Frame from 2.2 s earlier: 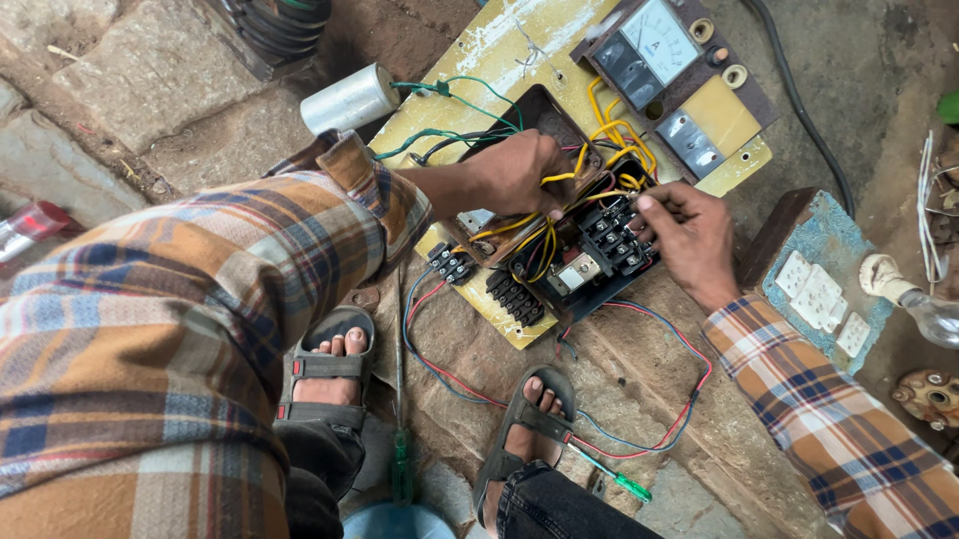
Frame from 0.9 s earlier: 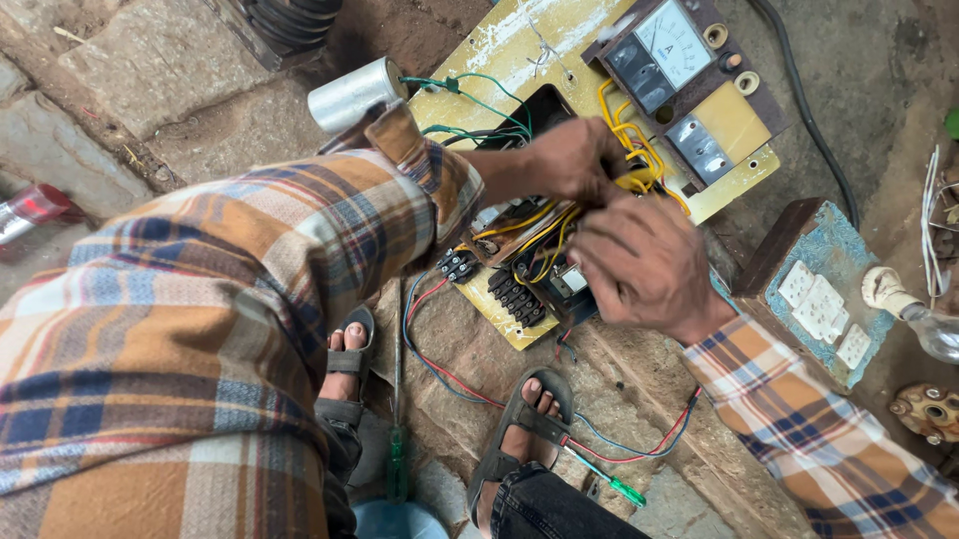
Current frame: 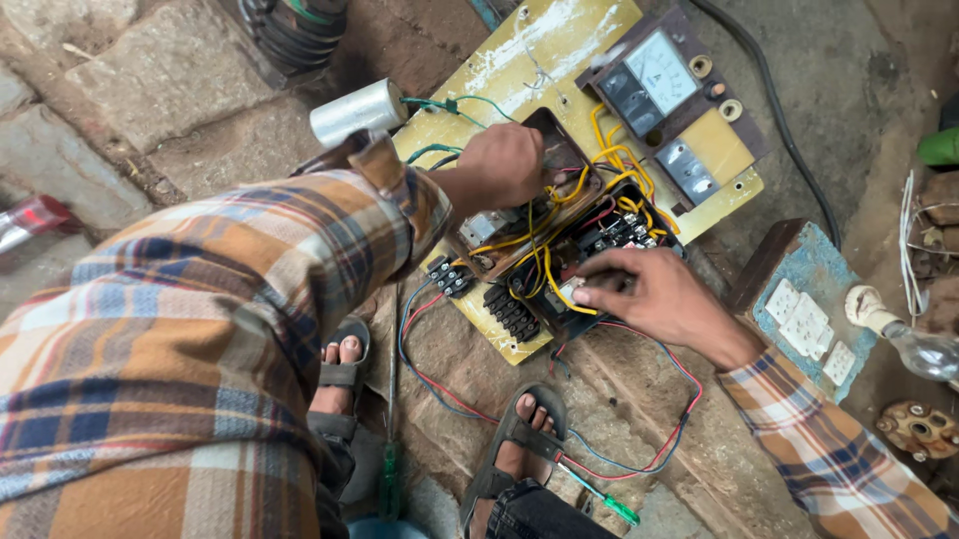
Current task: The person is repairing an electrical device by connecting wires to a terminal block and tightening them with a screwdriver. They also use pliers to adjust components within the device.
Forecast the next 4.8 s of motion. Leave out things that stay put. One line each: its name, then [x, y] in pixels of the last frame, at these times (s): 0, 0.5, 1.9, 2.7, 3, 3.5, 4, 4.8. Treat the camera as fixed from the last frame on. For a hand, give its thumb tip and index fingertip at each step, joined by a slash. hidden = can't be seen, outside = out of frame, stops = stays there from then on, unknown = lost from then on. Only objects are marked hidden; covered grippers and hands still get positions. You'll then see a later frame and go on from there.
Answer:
yellow wire: [551, 279] [569, 220] [517, 243] [525, 233] [524, 240] [518, 268] [518, 265] hidden
black contactor box with terminals: [599, 262] [578, 250] [573, 257] [591, 236] stops
left hand: [566, 170]/[526, 162] [581, 219]/[591, 213] [571, 220]/[573, 212] [582, 230]/[573, 231] [575, 237]/[565, 241] [561, 243]/[550, 255] [560, 248]/[554, 250] [545, 255]/[554, 253]
right hand: [582, 298]/[583, 278] [616, 227]/[607, 224] [718, 277]/[690, 271] [657, 405]/[651, 396] [640, 450]/[640, 455] [621, 443]/[614, 436] [674, 454]/[665, 434] [687, 366]/[655, 297]

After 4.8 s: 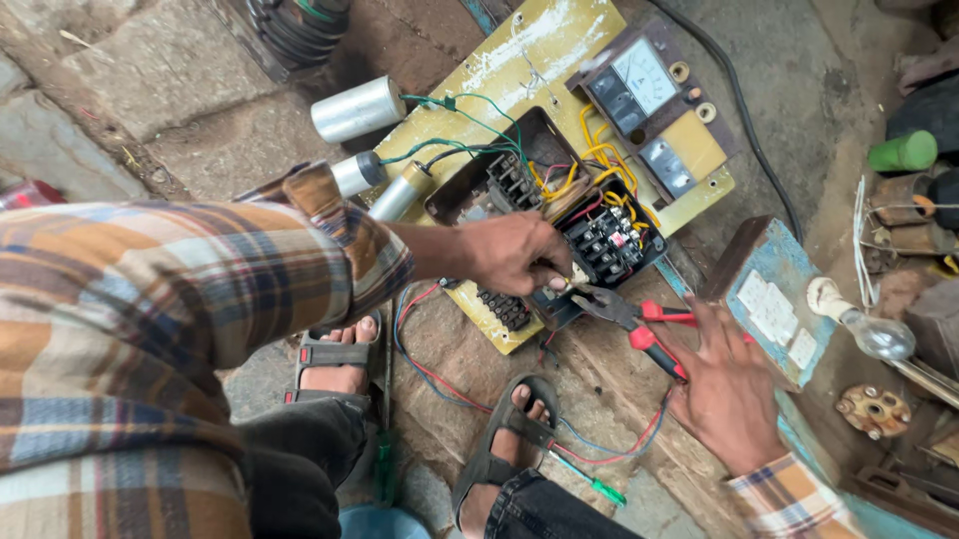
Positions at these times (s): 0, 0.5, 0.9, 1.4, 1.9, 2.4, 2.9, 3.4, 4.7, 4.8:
red and black pliers: [635, 320] [639, 320] [609, 346] [630, 310] [622, 329] [635, 310] stops
yellow wire: hidden hidden [519, 296] [529, 285] [530, 280] stops
left hand: [557, 287]/[565, 285] [558, 297]/[556, 294] [556, 280]/[558, 283] [554, 279]/[564, 273] [545, 269]/[545, 265] [558, 276]/[556, 269] [554, 272]/[557, 266] [553, 265]/[555, 260] [554, 266]/[561, 265] [557, 269]/[562, 269]
right hand: [687, 397]/[659, 328] [678, 390]/[670, 328] [668, 417]/[618, 374] [669, 382]/[650, 309] [668, 397]/[646, 352] [678, 383]/[663, 316] [680, 381]/[645, 321] [679, 380]/[665, 326] [681, 390]/[650, 331] [680, 383]/[655, 312]

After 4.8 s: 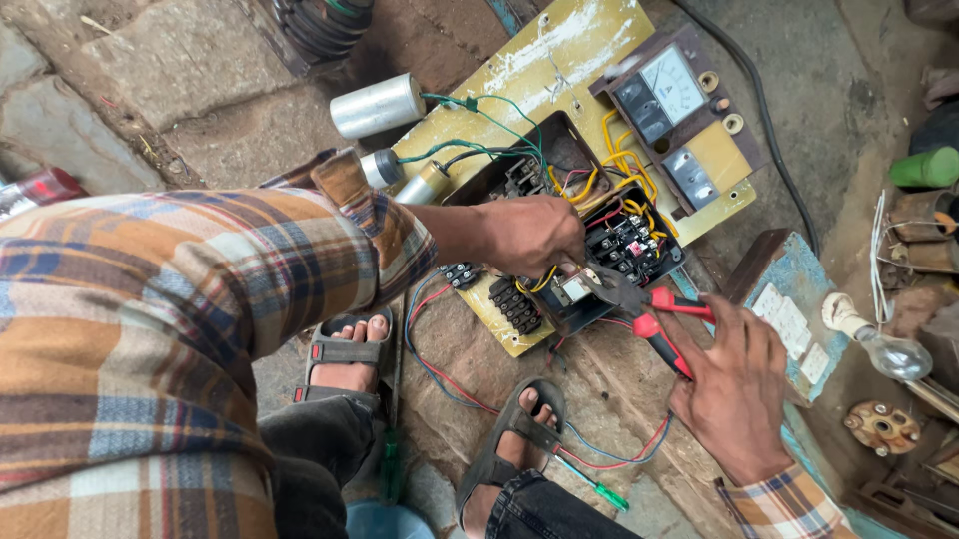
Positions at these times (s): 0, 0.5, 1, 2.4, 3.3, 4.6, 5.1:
small green screwdriver: [593, 484] [593, 484] [593, 484] [593, 484] [597, 499] [573, 313] [609, 345]
red and black pliers: [641, 307] [642, 311] [636, 328] hidden hidden hidden hidden
yellow wire: [545, 279] [546, 280] [546, 280] [559, 270] [562, 273] [579, 204] [579, 204]
left hand: [566, 270]/[571, 269] [569, 271]/[566, 269] [559, 265]/[564, 261] [637, 248]/[649, 248] [663, 254]/[639, 241] [568, 314]/[549, 304] [587, 349]/[577, 325]
right hand: [687, 385]/[664, 315] [686, 381]/[673, 326] [688, 398]/[648, 343] [630, 489]/[633, 467] [594, 486]/[601, 478] [587, 281]/[575, 273] [576, 267]/[564, 266]

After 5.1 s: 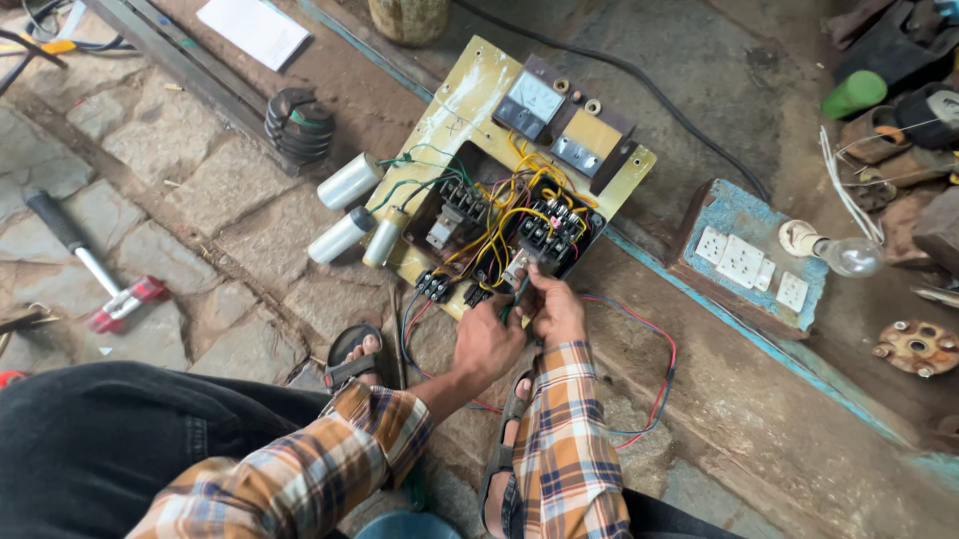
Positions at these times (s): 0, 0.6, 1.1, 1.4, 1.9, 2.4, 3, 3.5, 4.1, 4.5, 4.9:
small green screwdriver: [518, 295] [519, 297] [521, 300] [522, 289] [544, 277] [535, 281] [548, 269] [538, 273] stops
yellow wire: [512, 211] [512, 211] [512, 211] [512, 211] [527, 220] [533, 223] [534, 214] stops
left hand: [516, 309]/[513, 297] [515, 308]/[513, 299] [520, 306]/[516, 305] [515, 301]/[518, 314] [541, 300]/[537, 312] [537, 317]/[532, 309] [546, 302]/[556, 311] [539, 291]/[548, 298] [540, 300]/[537, 283] [533, 287]/[547, 285] [547, 299]/[535, 268]
right hand: [533, 266]/[525, 269] [536, 266]/[526, 266] [538, 272]/[527, 270] [543, 264]/[537, 269] [571, 235]/[576, 226] [583, 240]/[589, 229] stops

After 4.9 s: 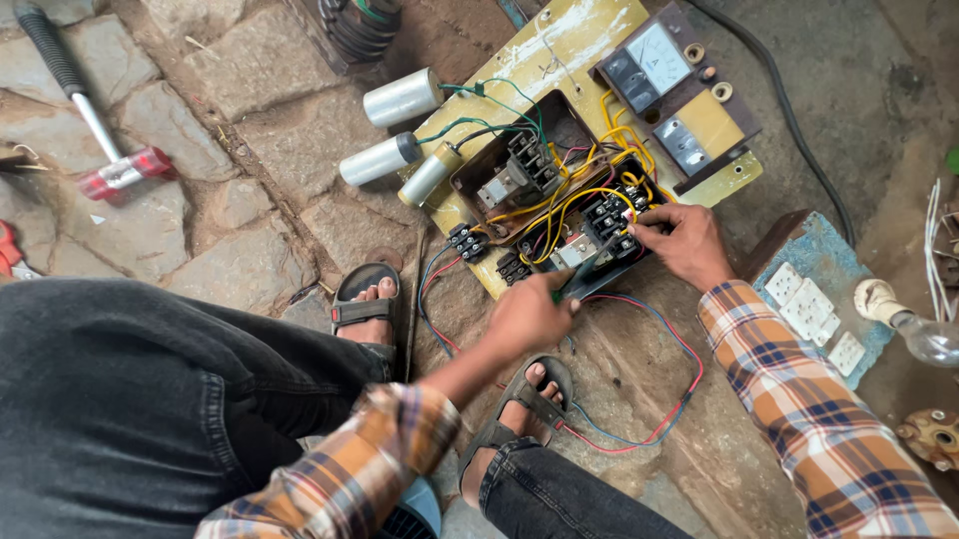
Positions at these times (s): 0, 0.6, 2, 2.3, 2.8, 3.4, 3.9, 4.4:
small green screwdriver: [581, 271] [586, 266] [586, 269] [585, 270] [586, 277] [578, 269] [547, 248] [634, 191]
yellow wire: [587, 192] [586, 189] [589, 190] [589, 185] [587, 191] [579, 191] [588, 218] [607, 207]
left hand: [580, 299]/[572, 260] [548, 308]/[557, 274] [569, 292]/[578, 293] [557, 308]/[553, 291] [564, 294]/[585, 300] [555, 322]/[551, 299] [543, 289]/[532, 268] [578, 214]/[598, 192]
right hand: [634, 229]/[641, 224] [636, 230]/[642, 224] [637, 229]/[645, 224] [640, 226]/[645, 219] [638, 231]/[644, 225] [630, 228]/[639, 221] [632, 249]/[639, 228] [615, 244]/[620, 218]

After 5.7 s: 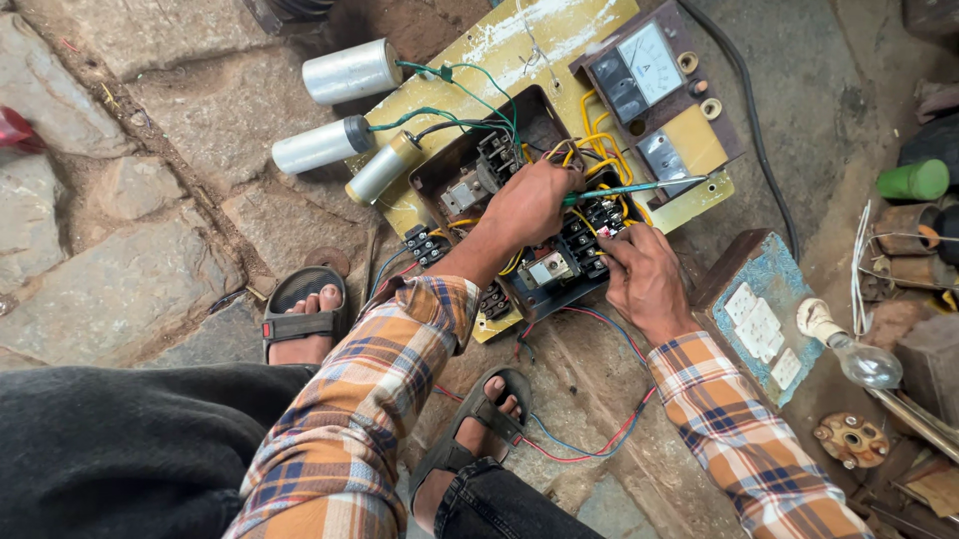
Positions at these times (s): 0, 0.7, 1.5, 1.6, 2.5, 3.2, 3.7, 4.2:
small green screwdriver: [629, 189] [629, 176] [630, 182] [631, 183] [619, 192] [542, 129] [576, 143] [629, 180]
yellow wire: [581, 219] [584, 217] [582, 225] hidden hidden [553, 213] [574, 210] [587, 234]
left hand: [553, 208]/[580, 190] [568, 204]/[571, 175] [566, 199]/[567, 189] [567, 195]/[568, 191] [565, 192]/[565, 194] [540, 179]/[534, 161] [557, 200]/[565, 183] [596, 220]/[589, 191]
right hand: [607, 261]/[602, 242] [600, 258]/[597, 237] [597, 255]/[593, 241] [592, 256]/[592, 242] [622, 268]/[601, 238] [613, 211]/[629, 158] [604, 216]/[610, 206] [603, 231]/[606, 215]

